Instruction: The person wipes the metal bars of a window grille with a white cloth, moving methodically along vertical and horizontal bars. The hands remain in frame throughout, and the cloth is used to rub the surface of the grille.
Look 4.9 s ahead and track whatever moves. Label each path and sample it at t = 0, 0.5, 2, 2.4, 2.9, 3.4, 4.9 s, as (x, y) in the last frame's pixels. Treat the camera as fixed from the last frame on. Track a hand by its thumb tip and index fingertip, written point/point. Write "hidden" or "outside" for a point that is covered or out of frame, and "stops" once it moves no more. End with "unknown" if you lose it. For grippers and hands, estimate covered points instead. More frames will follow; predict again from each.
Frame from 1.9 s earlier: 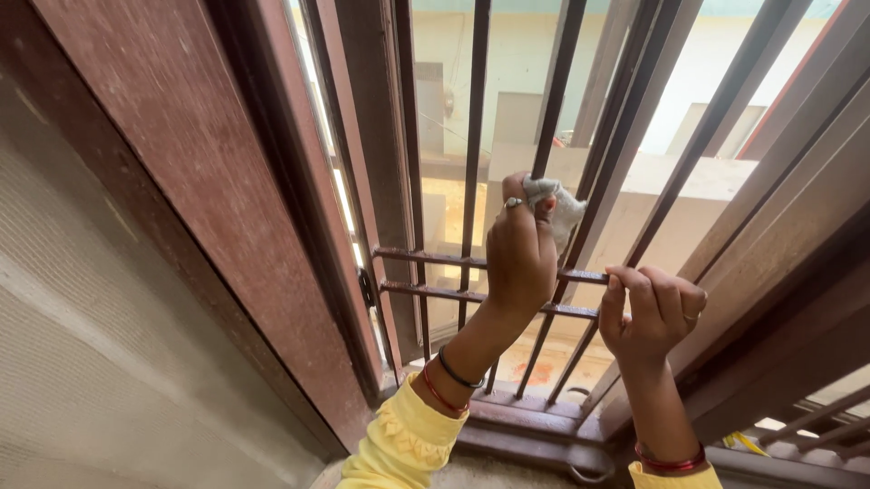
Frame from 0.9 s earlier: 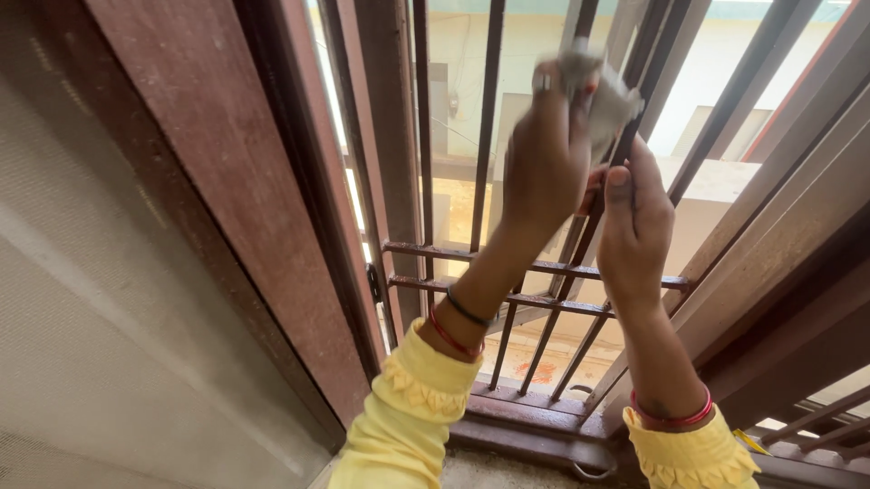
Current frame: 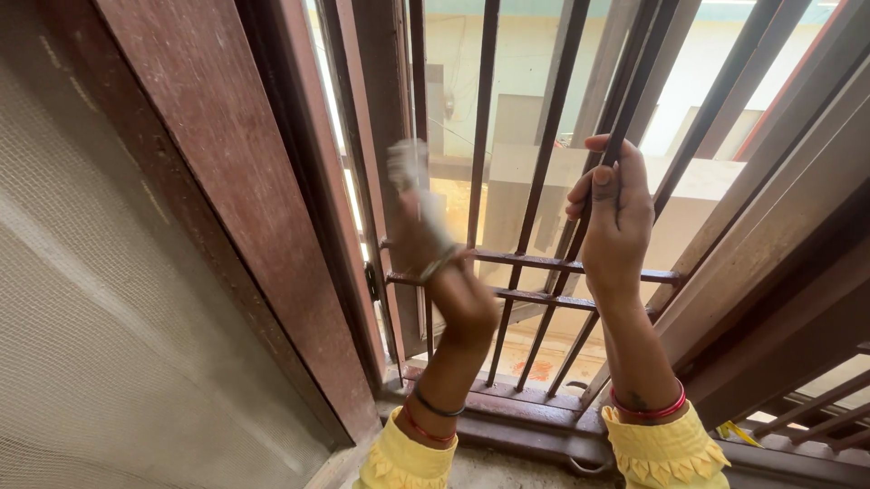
white cloth: (415, 190) (501, 116) (370, 217) (445, 150) (450, 56) (442, 199) (442, 244)
left hand: (451, 235)/(422, 196) (497, 112)/(504, 120) (401, 251)/(374, 213) (431, 140)/(432, 126) (434, 62)/(440, 53) (433, 204)/(437, 198) (510, 331)/(499, 287)
right hand: (608, 164)/(589, 147) (606, 164)/(591, 143) (604, 167)/(592, 139) (605, 168)/(596, 139) (606, 169)/(596, 143) (600, 171)/(604, 132) (440, 261)/(419, 241)

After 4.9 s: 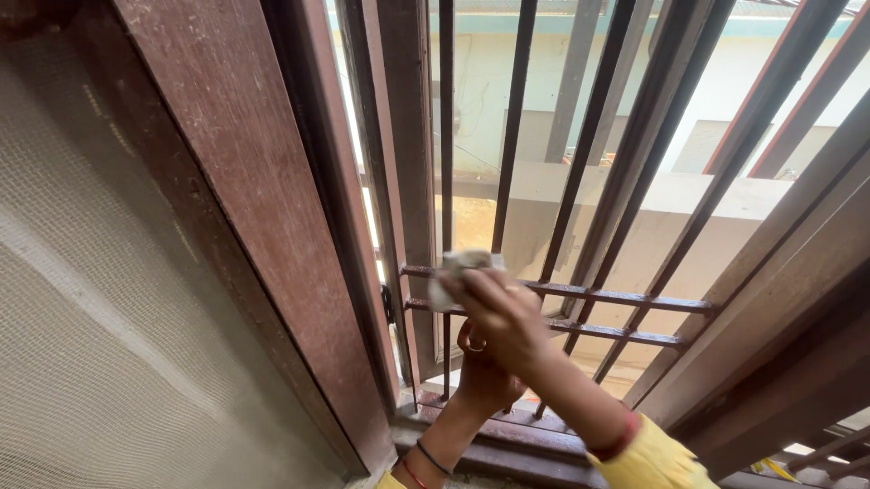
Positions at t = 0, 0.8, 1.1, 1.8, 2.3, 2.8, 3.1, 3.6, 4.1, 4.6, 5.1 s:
white cloth: (465, 274) (607, 295) (693, 331) (551, 322) (422, 302) (570, 326) (655, 347) (589, 309) (538, 309) (658, 341) (526, 302)
left hand: (531, 361)/(520, 316) (518, 348)/(524, 315) (519, 351)/(523, 317) (485, 346)/(493, 328) (494, 356)/(481, 331) (486, 345)/(491, 331) (487, 343)/(492, 331) (486, 346)/(489, 329) (486, 346)/(487, 326) stops
right hand: (462, 291)/(442, 272) (611, 306)/(605, 295) (695, 344)/(705, 325) (539, 338)/(535, 327) (436, 321)/(417, 294) (572, 338)/(562, 324) (659, 358)/(668, 339) (572, 307)/(597, 311) (532, 310)/(551, 310) (639, 333)/(666, 334) (521, 311)/(525, 297)

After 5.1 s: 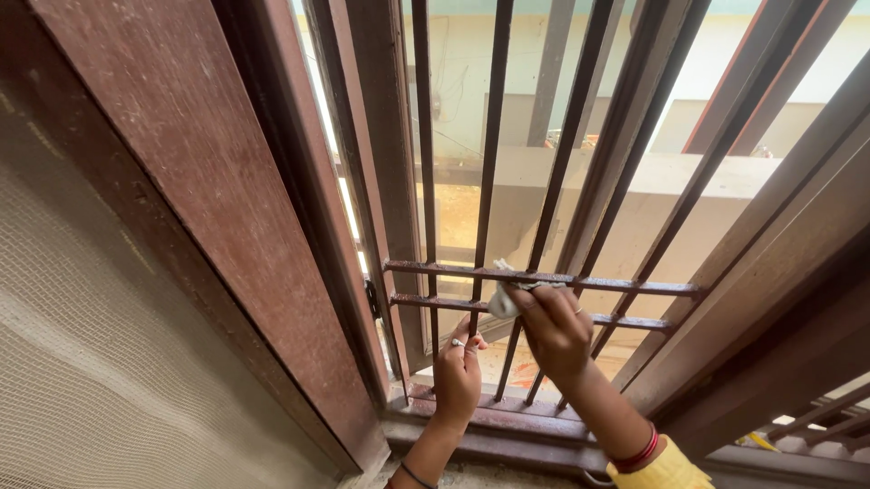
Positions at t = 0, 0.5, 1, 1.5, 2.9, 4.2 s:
white cloth: (514, 292) (396, 274) (512, 297) (645, 346) (533, 389) (556, 332)
left hand: (470, 340)/(474, 313) (478, 346)/(455, 316) (472, 338)/(478, 326) (473, 341)/(477, 318) (545, 405)/(513, 366) (592, 397)/(556, 337)
right hand: (508, 301)/(512, 287) (399, 308)/(373, 285) (520, 324)/(508, 303) (666, 370)/(661, 338) (536, 390)/(533, 395) (565, 349)/(568, 330)

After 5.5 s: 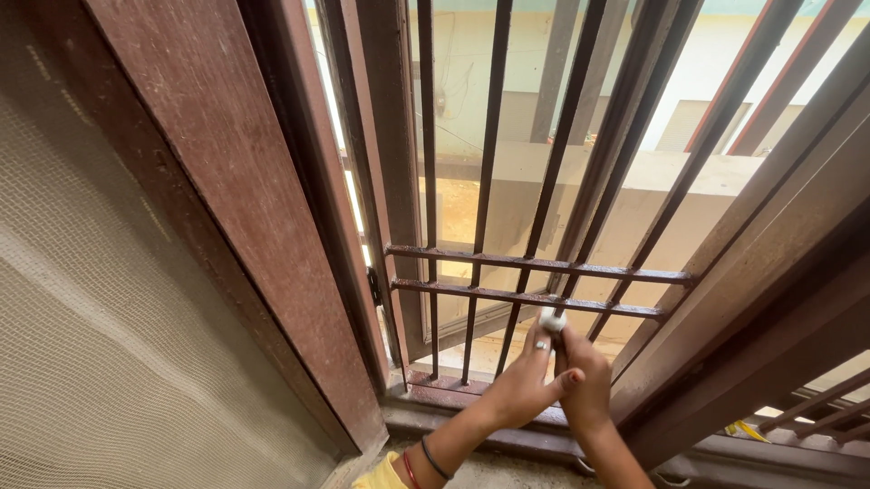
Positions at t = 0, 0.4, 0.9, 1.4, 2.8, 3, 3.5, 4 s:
white cloth: (552, 321) (531, 366) (542, 375) (589, 306) (517, 304) (576, 305) (594, 342) (615, 270)
left hand: (576, 379)/(549, 335) (553, 388)/(536, 368) (535, 366)/(525, 352) (567, 318)/(586, 297) (509, 306)/(504, 295) (561, 316)/(565, 307) (595, 346)/(587, 307) (474, 318)/(461, 297)
right hand: (557, 339)/(552, 329) (539, 379)/(540, 371) (545, 379)/(555, 366) (604, 318)/(611, 301) (541, 312)/(532, 301) (594, 315)/(593, 304) (602, 351)/(616, 326) (616, 276)/(613, 268)

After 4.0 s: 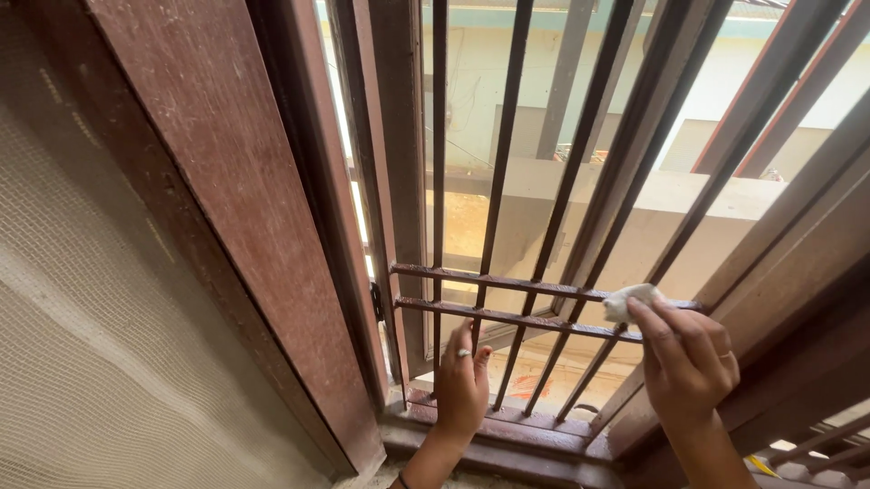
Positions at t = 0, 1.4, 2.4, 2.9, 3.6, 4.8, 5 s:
white cloth: (632, 302) (555, 290) (609, 255) (595, 283) (609, 264) (666, 98) (631, 177)
left hand: (484, 344)/(471, 321) (479, 337)/(488, 328) (609, 280)/(594, 214) (579, 279)/(571, 269) (584, 291)/(586, 272) (657, 157)/(657, 119) (618, 228)/(614, 211)
right hand: (632, 308)/(630, 300) (558, 304)/(548, 288) (626, 262)/(633, 245) (618, 287)/(638, 252) (634, 262)/(657, 266) (683, 145)/(695, 134) (643, 216)/(657, 205)

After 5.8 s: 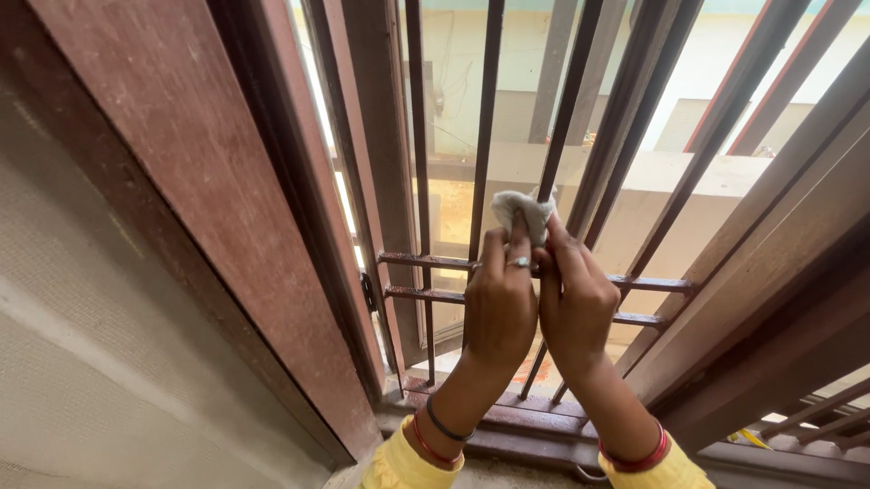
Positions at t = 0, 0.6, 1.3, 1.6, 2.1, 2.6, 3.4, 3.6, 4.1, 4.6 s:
white cloth: (525, 215) (591, 9) (531, 220) (518, 242) (478, 162) (496, 2) (471, 252) (470, 292) (436, 207) (424, 110)
left hand: (526, 249)/(519, 215) (582, 52)/(573, 55) (524, 238)/(520, 231) (497, 268)/(495, 233) (474, 195)/(473, 171) (493, 48)/(487, 53) (469, 269)/(436, 248) (476, 296)/(476, 286) (445, 225)/(405, 173) (438, 106)/(418, 80)
right hand: (541, 246)/(551, 215) (611, 40)/(611, 8) (543, 237)/(554, 217) (541, 262)/(558, 242) (501, 185)/(498, 160) (521, 52)/(515, 15) (500, 263)/(510, 234) (508, 306)/(507, 275) (620, 235)/(619, 229) (612, 247)/(610, 245)

